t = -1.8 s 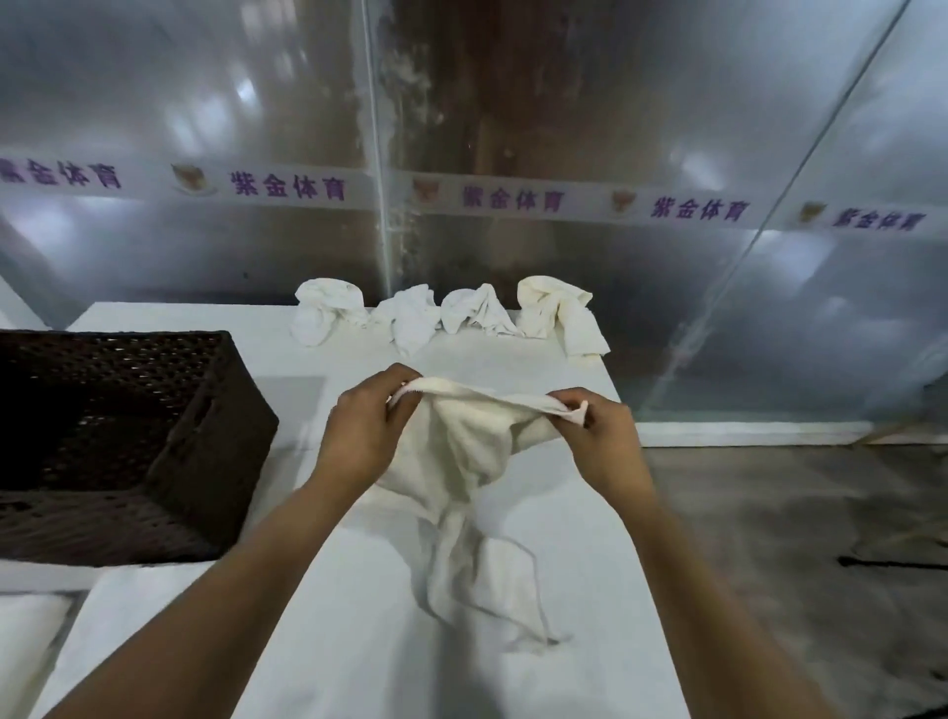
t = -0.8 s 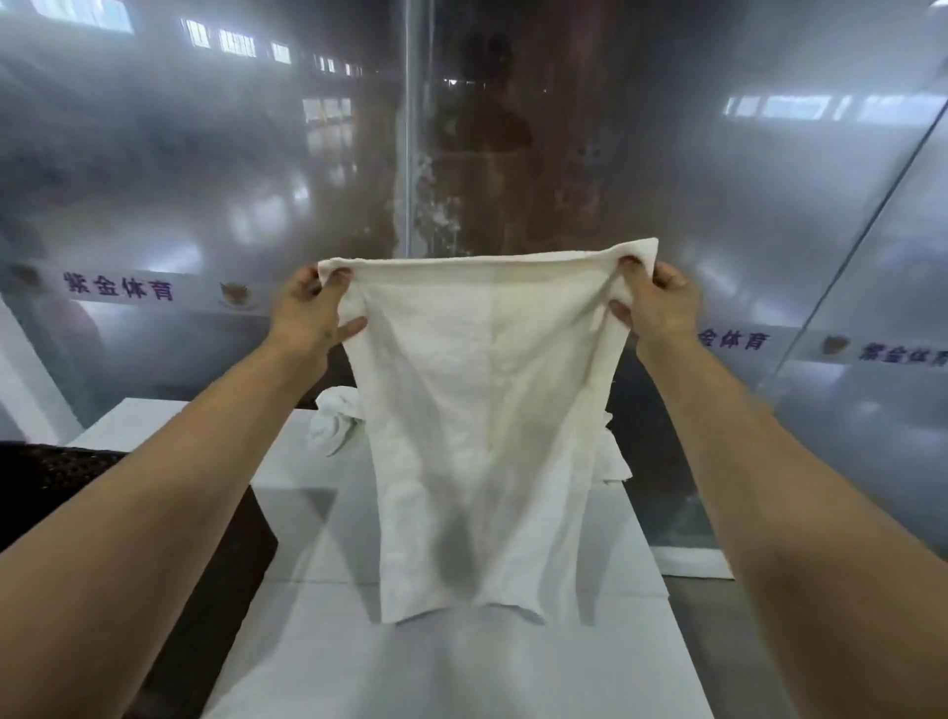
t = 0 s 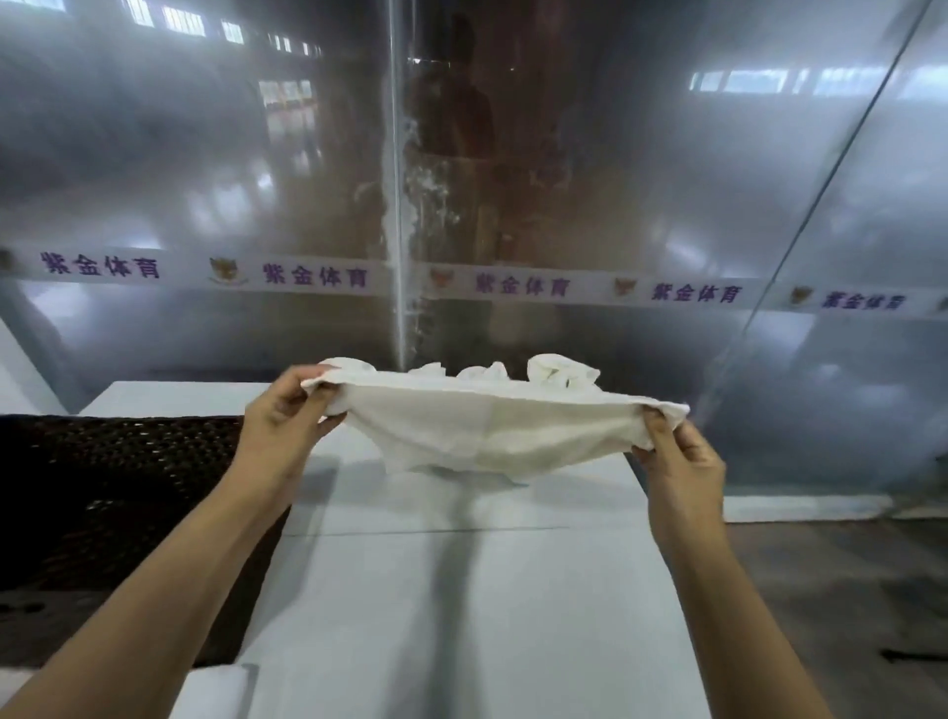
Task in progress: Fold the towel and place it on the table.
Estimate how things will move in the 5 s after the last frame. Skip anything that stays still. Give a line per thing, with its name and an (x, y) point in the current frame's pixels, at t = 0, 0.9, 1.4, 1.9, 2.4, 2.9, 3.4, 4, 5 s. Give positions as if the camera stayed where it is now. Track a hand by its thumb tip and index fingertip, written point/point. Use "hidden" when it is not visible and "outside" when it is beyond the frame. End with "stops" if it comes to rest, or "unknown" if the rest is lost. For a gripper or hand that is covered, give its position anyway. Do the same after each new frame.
white and cream two-tone towel: (486, 427) outside outside outside outside outside outside outside outside
left hand: (332, 387)/(339, 376) outside outside/(357, 679) outside outside outside outside (344, 699)/outside outside
right hand: (649, 411)/(635, 401) outside (532, 681)/(562, 652) outside outside outside outside (567, 685)/(571, 692) outside

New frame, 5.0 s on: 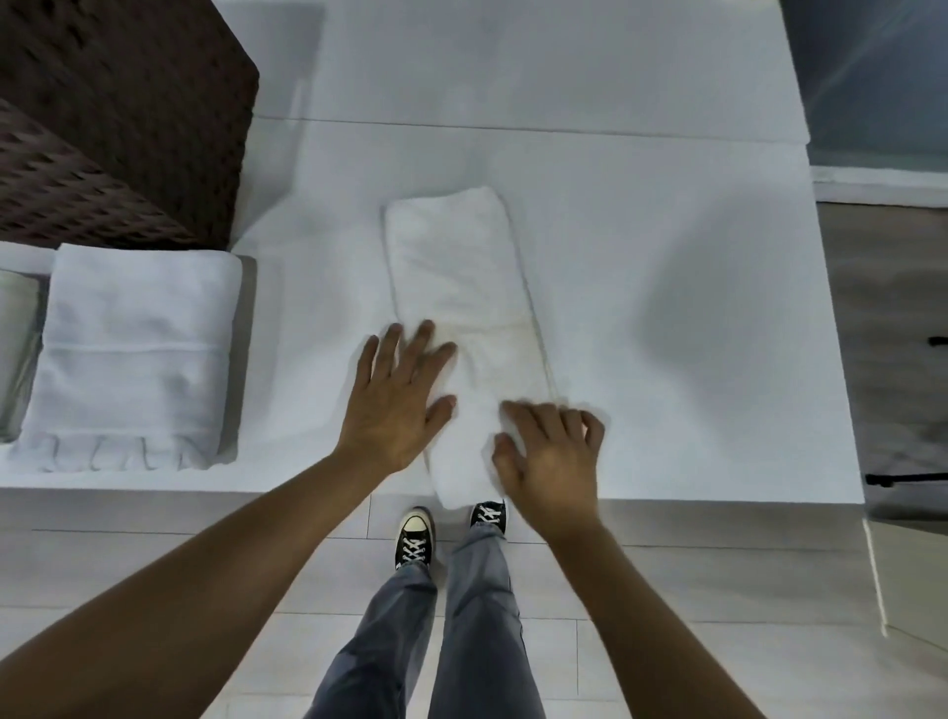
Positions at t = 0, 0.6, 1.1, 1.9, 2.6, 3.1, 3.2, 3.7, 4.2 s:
white and cream two-tone towel: (470, 334) (473, 369) (460, 374) (461, 369) (466, 398) (393, 362) (348, 360) (143, 400) (148, 360)
left hand: (446, 397)/(442, 350) (402, 530)/(436, 445) (404, 468)/(405, 436) (407, 387)/(389, 345) (415, 412)/(401, 396) (318, 400)/(299, 377) (264, 407)/(244, 383) (3, 453)/outside (27, 390)/(9, 334)
right hand: (512, 435)/(512, 411) (493, 475)/(491, 448) (535, 488)/(509, 450) (511, 374)/(523, 399) (518, 381)/(516, 400) (434, 327)/(441, 331) (381, 318)/(395, 322) (122, 367)/(149, 368) (138, 353)/(164, 328)

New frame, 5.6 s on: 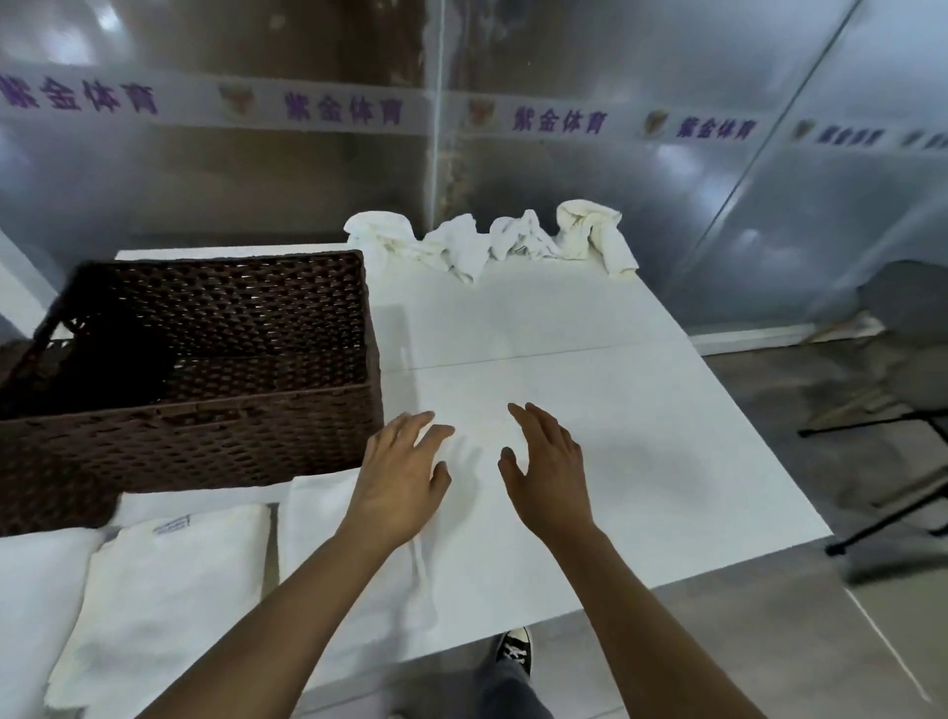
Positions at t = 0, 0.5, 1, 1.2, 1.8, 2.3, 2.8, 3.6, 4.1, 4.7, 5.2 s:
cream towel with label: (594, 234) (594, 234) (594, 234) (594, 234) (594, 234) (594, 235) (635, 296) (628, 366) (643, 394) (635, 398) (683, 359)
left hand: (439, 465)/(448, 429) (541, 393)/(548, 365) (616, 338)/(617, 320) (617, 327)/(614, 310) (592, 334)/(562, 313) (590, 334)/(562, 313) (585, 353)/(574, 329) (629, 489)/(622, 444) (606, 451)/(613, 450) (618, 343)/(596, 356) (591, 305)/(589, 278)
right hand: (509, 452)/(515, 410) (614, 388)/(617, 355) (678, 332)/(675, 310) (678, 317)/(675, 297) (631, 280)/(628, 262) (623, 275)/(622, 275) (639, 366)/(633, 359) (664, 464)/(658, 440) (670, 425)/(672, 427) (737, 357)/(750, 371) (819, 211)/(810, 213)

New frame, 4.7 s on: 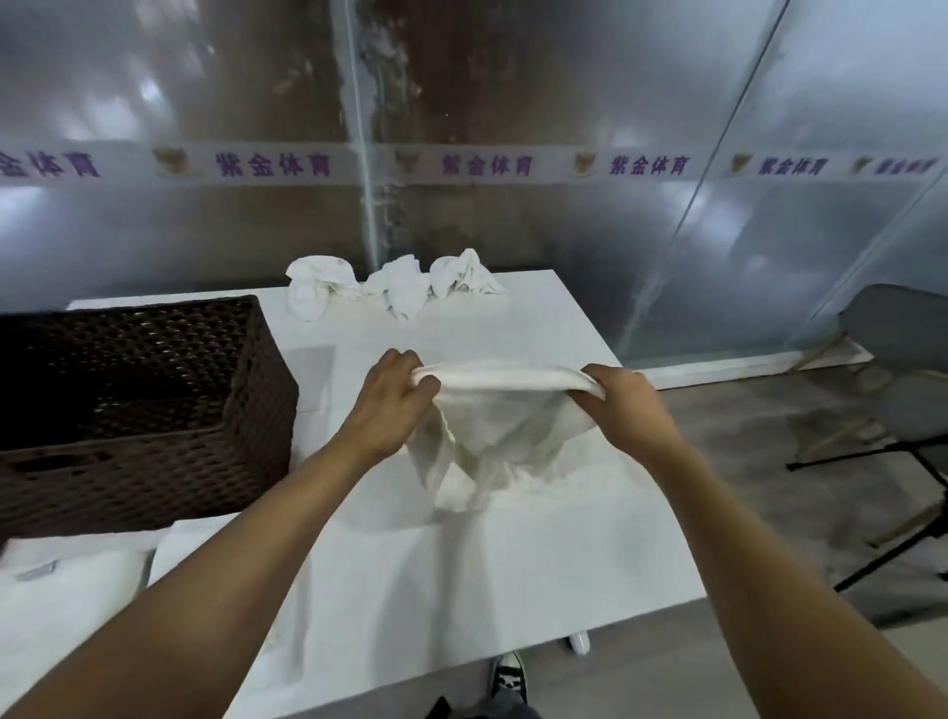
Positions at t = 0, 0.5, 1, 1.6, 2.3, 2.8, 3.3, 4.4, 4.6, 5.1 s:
cream towel with label: (507, 433) (540, 381) (543, 362) (498, 253) (502, 64) (536, 328) (553, 577) (517, 479) (512, 486) (508, 491)
left hand: (432, 380)/(416, 393) (409, 342)/(403, 315) (481, 367)/(480, 366) (361, 194)/(365, 195) outside (371, 279)/(380, 270) (374, 530)/(369, 546) (401, 422)/(398, 431) (402, 437)/(395, 435) (441, 584)/(438, 530)
right hand: (573, 389)/(587, 403) (601, 241)/(586, 244) (596, 230)/(587, 236) (591, 123)/(598, 122) outside (702, 306)/(706, 315) (710, 505)/(703, 534) (610, 424)/(604, 431) (605, 436)/(603, 438) (580, 566)/(576, 523)

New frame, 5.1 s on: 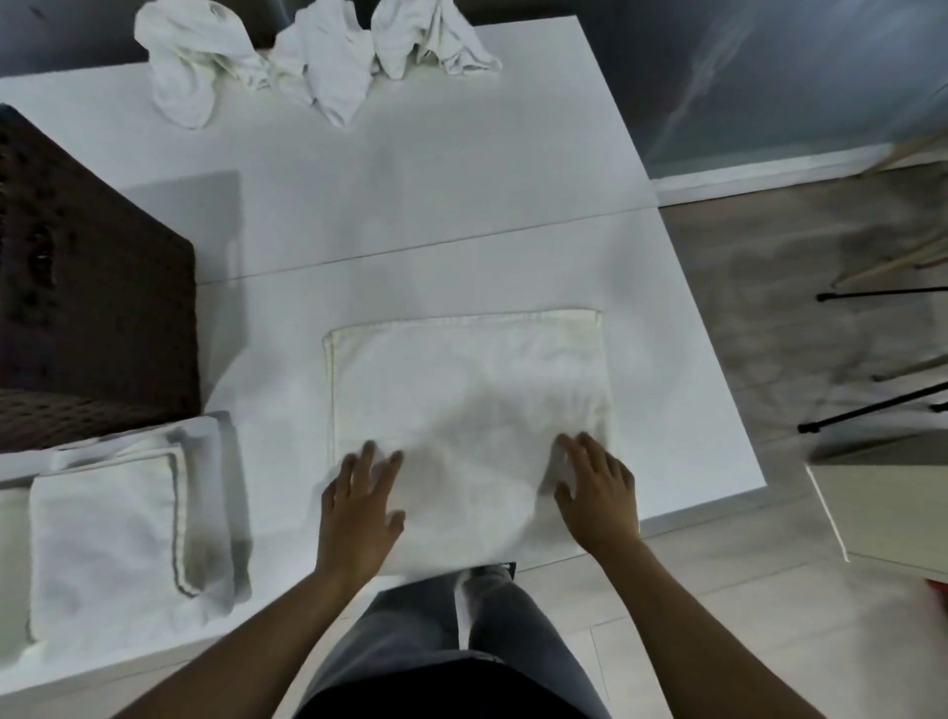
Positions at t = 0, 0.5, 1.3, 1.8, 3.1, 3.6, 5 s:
cream towel with label: (474, 437) (481, 449) (487, 515) (477, 494) (449, 405) (448, 401) (480, 450)
left hand: (399, 516)/(395, 455) (353, 579)/(334, 544) (360, 667)/(351, 671) (308, 564)/(315, 559) (305, 406)/(308, 410) (382, 425)/(367, 400) (464, 586)/(466, 520)
right hand: (563, 492)/(565, 442) (615, 534)/(627, 486) (640, 567)/(651, 556) (645, 463)/(643, 455) (568, 314)/(571, 313) (539, 354)/(531, 332) (537, 500)/(514, 479)

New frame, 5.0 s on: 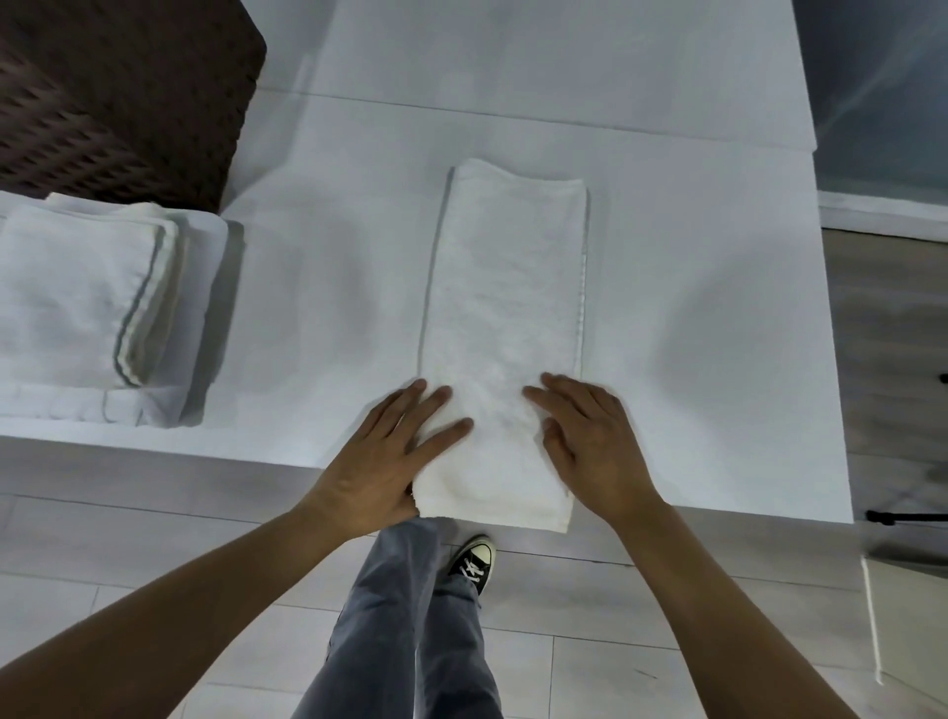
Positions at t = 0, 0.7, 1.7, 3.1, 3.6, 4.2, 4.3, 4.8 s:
cream towel with label: (504, 344) (488, 359) (478, 359) (456, 394) (243, 447) outside outside outside
left hand: (434, 492)/(461, 417) (431, 347)/(417, 398) (413, 353)/(419, 329) (425, 422)/(398, 412) (191, 470)/(155, 430) outside outside outside
right hand: (553, 422)/(533, 391) (524, 465)/(533, 425) (536, 354)/(530, 358) (500, 417)/(527, 315) (332, 425)/(332, 383) outside outside outside

